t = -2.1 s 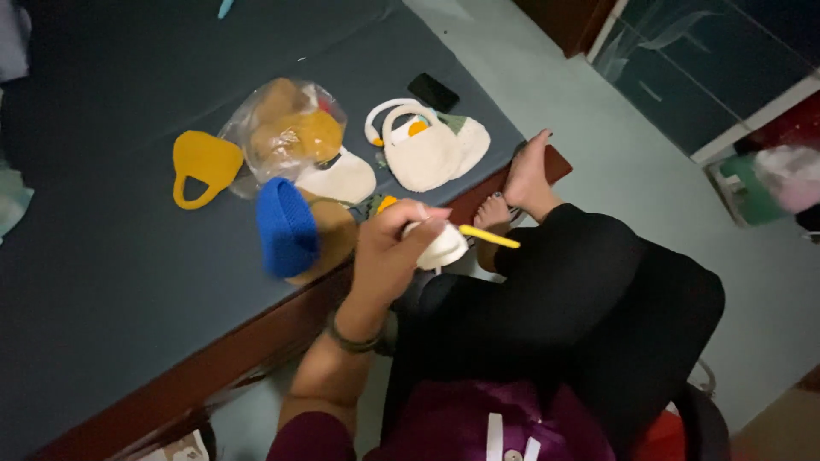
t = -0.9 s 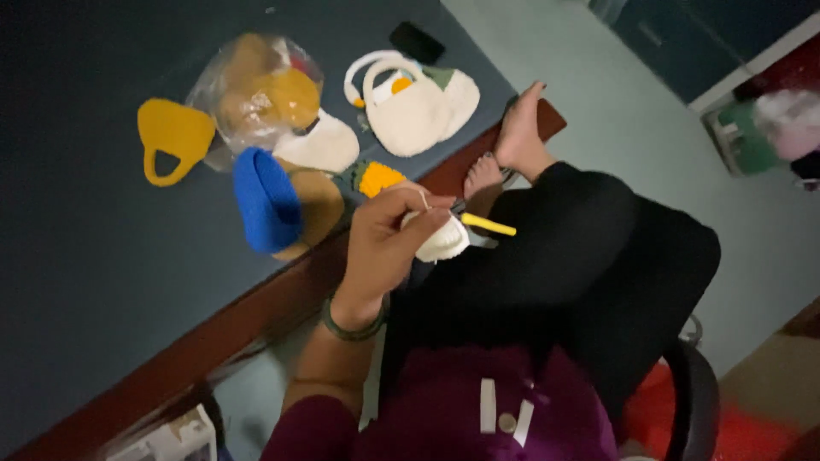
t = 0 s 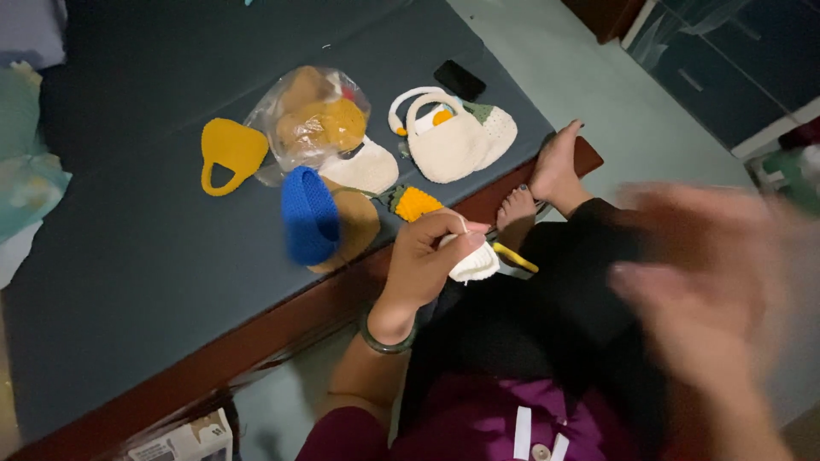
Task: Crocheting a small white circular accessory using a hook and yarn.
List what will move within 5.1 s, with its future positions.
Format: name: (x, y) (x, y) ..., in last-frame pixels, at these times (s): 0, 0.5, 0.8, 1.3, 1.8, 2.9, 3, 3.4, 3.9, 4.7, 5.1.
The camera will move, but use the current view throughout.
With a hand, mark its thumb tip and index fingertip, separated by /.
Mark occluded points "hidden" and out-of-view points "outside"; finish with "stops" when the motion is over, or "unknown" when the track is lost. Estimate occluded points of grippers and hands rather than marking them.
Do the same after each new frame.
small white crochet piece: (474, 262) (487, 266) (491, 273) (486, 279) (487, 270) (494, 266) (493, 264) (497, 275) (501, 269) (489, 277) (501, 285)
crochet hook with yellow handle: (511, 256) (515, 264) (519, 268) hidden hidden hidden hidden (531, 278) (529, 266) (532, 278) (538, 285)
left hand: (482, 237)/(468, 246) (495, 265)/(493, 238) (498, 270)/(506, 238) (489, 268)/(502, 247) (490, 259)/(500, 242) (497, 264)/(506, 238) (500, 263)/(511, 242) (505, 273)/(518, 246) (511, 270)/(520, 234) (502, 280)/(521, 241) (511, 285)/(527, 251)
right hand: (570, 161)/(548, 153) (520, 261)/(509, 232) (521, 269)/(507, 245) (531, 279)/(508, 267) (537, 275)/(510, 263) (540, 275)/(514, 255) (543, 282)/(514, 258) (534, 292)/(519, 258) (528, 278)/(527, 252) (538, 291)/(535, 284) (548, 294)/(535, 272)

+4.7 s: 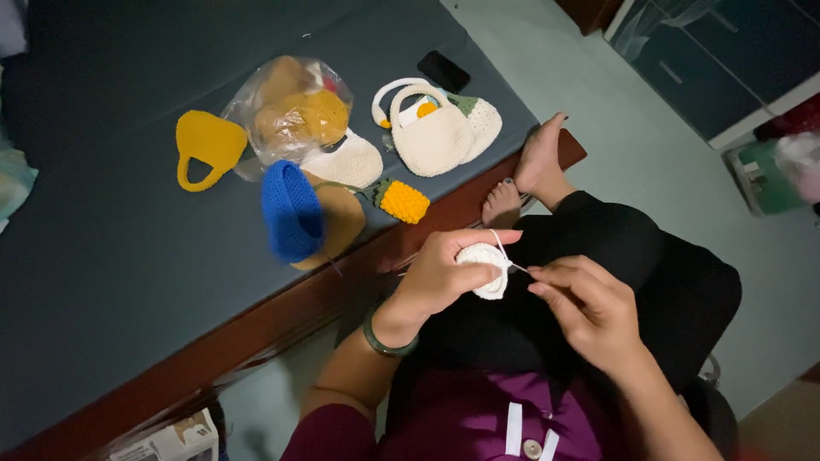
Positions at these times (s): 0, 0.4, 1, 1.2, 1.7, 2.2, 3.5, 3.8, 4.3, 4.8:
small white crochet piece: (486, 271) (498, 280) (509, 296) (505, 303) (507, 294) (519, 250) (509, 272) (512, 263) (500, 273) (488, 270)
crochet hook with yellow handle: (529, 271) (535, 278) (537, 290) hidden hidden hidden (537, 272) (538, 271) (539, 268) (535, 276)
left hand: (499, 275)/(518, 234) (509, 280)/(524, 244) (503, 274)/(523, 265) (497, 281)/(521, 267) (492, 280)/(523, 260) (522, 260)/(524, 241) (517, 268)/(527, 240) (522, 260)/(527, 224) (512, 272)/(523, 231) (498, 267)/(518, 232)
right hand: (536, 285)/(533, 278) (545, 287)/(532, 266) (546, 292)/(524, 275) (564, 309)/(524, 284) (562, 304)/(524, 277) (532, 265)/(527, 254) (539, 277)/(522, 261) (536, 266)/(533, 248) (541, 277)/(542, 270) (541, 287)/(540, 284)

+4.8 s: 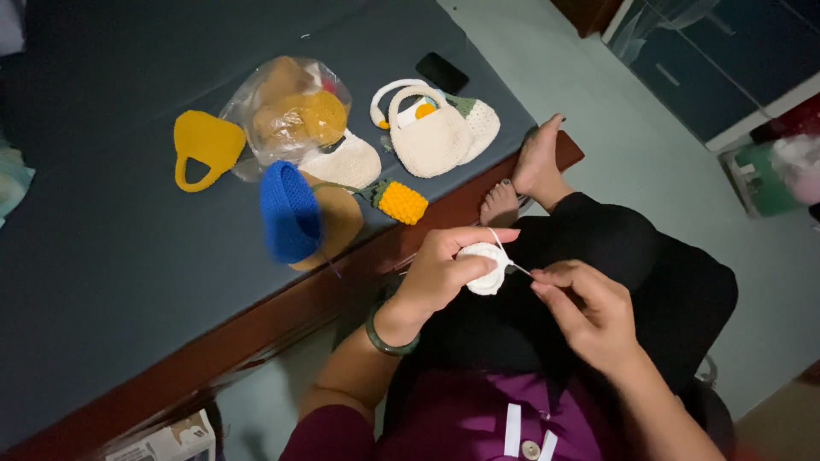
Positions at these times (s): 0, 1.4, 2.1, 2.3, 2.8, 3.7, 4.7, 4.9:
small white crochet piece: (486, 269) (504, 300) (503, 289) (508, 293) (505, 291) (509, 267) (505, 278) (506, 286)
crochet hook with yellow handle: (532, 275) (542, 300) (538, 288) (544, 285) (543, 285) hidden (541, 278) (535, 284)
left hand: (496, 266)/(516, 232) (500, 284)/(518, 257) (496, 280)/(507, 262) (500, 281)/(512, 242) (499, 280)/(513, 243) (508, 261)/(510, 229) (505, 277)/(518, 247) (506, 279)/(530, 243)
right hand: (538, 287)/(537, 283) (560, 311)/(526, 288) (554, 303)/(526, 277) (555, 295)/(528, 274) (553, 296)/(529, 277) (533, 278)/(519, 254) (545, 292)/(527, 263) (535, 289)/(518, 264)

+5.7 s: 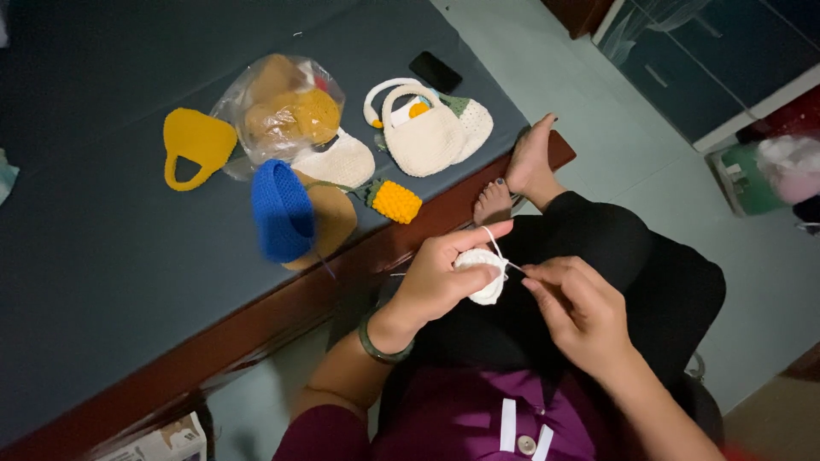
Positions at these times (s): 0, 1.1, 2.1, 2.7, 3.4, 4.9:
small white crochet piece: (483, 277) (504, 295) (513, 274) (494, 269) (503, 272) (506, 298)
left hand: (496, 275)/(506, 225) (504, 276)/(519, 263) (502, 268)/(511, 246) (488, 266)/(513, 239) (496, 277)/(520, 243) (502, 281)/(520, 254)
right hand: (529, 282)/(527, 275) (538, 292)/(521, 272) (540, 285)/(523, 260) (539, 297)/(516, 263) (531, 289)/(518, 267) (540, 294)/(522, 271)

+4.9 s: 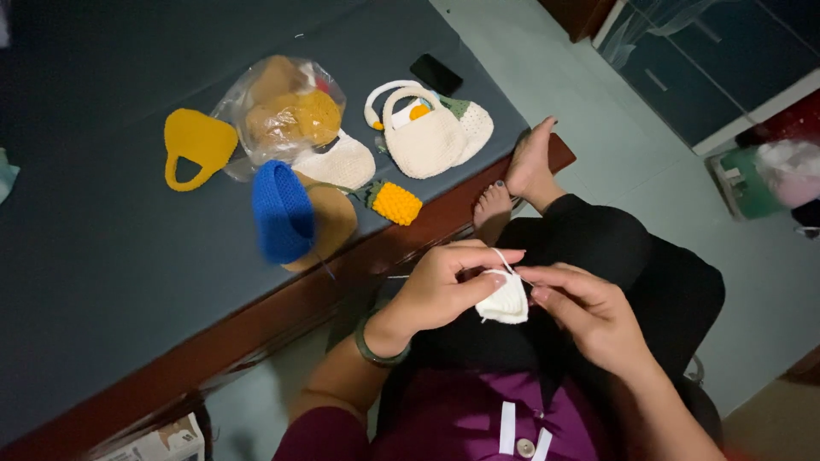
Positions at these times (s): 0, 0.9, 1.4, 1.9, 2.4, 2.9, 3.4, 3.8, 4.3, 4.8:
small white crochet piece: (505, 298) (516, 264) (501, 279) (498, 281) (505, 274) (491, 278) (493, 281) (506, 289) (510, 298) (502, 297)
crochet hook with yellow handle: (532, 286) hidden hidden (530, 282) (533, 267) (541, 277) (538, 286) (535, 281) (540, 285) hidden
left hand: (501, 282)/(519, 255) (509, 265)/(518, 233) (491, 273)/(513, 235) (498, 281)/(519, 247) (516, 273)/(519, 224) (502, 276)/(516, 227) (503, 282)/(524, 236) (507, 275)/(524, 251) (504, 277)/(520, 256) (498, 278)/(518, 254)
right hand: (539, 294)/(521, 271) (536, 281)/(525, 263) (543, 298)/(518, 265) (538, 293)/(520, 266) (533, 278)/(538, 256) (538, 284)/(547, 254) (546, 294)/(537, 263) (541, 292)/(528, 264) (544, 290)/(527, 270) (554, 308)/(519, 277)

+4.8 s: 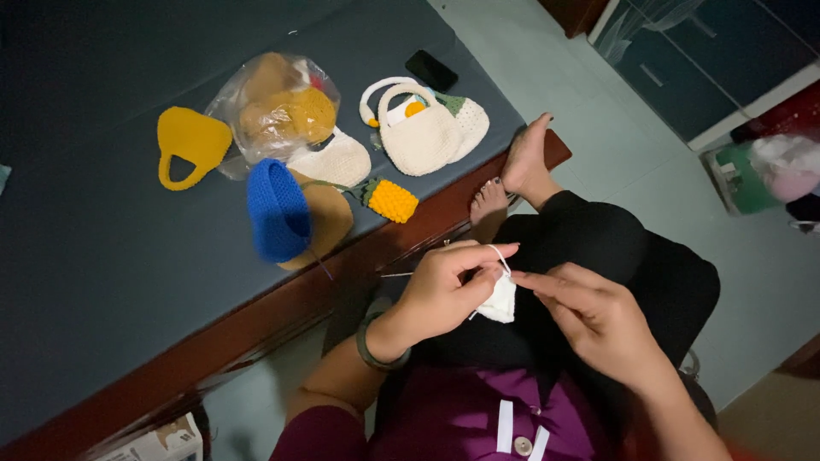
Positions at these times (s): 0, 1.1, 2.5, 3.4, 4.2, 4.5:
small white crochet piece: (498, 297) (498, 282) (496, 280) (502, 295) (496, 298) (498, 287)
left hand: (495, 277)/(514, 254) (490, 274)/(507, 249) (502, 276)/(511, 232) (506, 288)/(520, 249) stops
right hand: (550, 307)/(515, 277) (542, 295)/(518, 264) (532, 281)/(534, 267) (538, 293)/(525, 267) (551, 311)/(518, 281) (547, 302)/(520, 274)

